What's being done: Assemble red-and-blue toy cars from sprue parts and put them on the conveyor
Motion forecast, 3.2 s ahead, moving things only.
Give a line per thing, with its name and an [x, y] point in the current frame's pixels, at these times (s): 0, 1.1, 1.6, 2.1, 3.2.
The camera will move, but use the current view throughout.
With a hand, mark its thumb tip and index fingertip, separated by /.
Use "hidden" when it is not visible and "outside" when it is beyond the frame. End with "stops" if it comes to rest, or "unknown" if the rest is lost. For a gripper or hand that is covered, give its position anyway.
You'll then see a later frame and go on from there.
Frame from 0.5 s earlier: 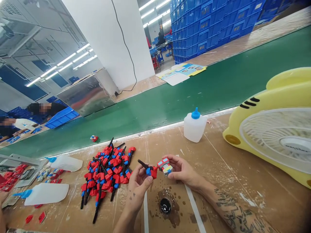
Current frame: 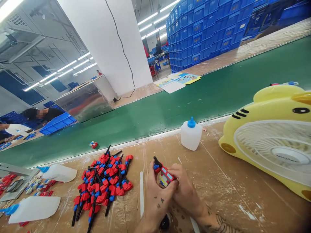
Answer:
red-and-blue toy part with black rod: [157, 166] [146, 130] stops
red toy car body: [166, 177] [145, 134] stops
red-and-blue toy part with black rod: hidden hidden [72, 208] [67, 223] [105, 220]
red toy car body: [93, 144] [93, 144] [93, 144] [98, 144] [173, 165]
left hand: [172, 180]/[159, 161] [117, 159]/[116, 152] [73, 213]/[76, 201] [64, 227]/[71, 221] [109, 226]/[111, 207]

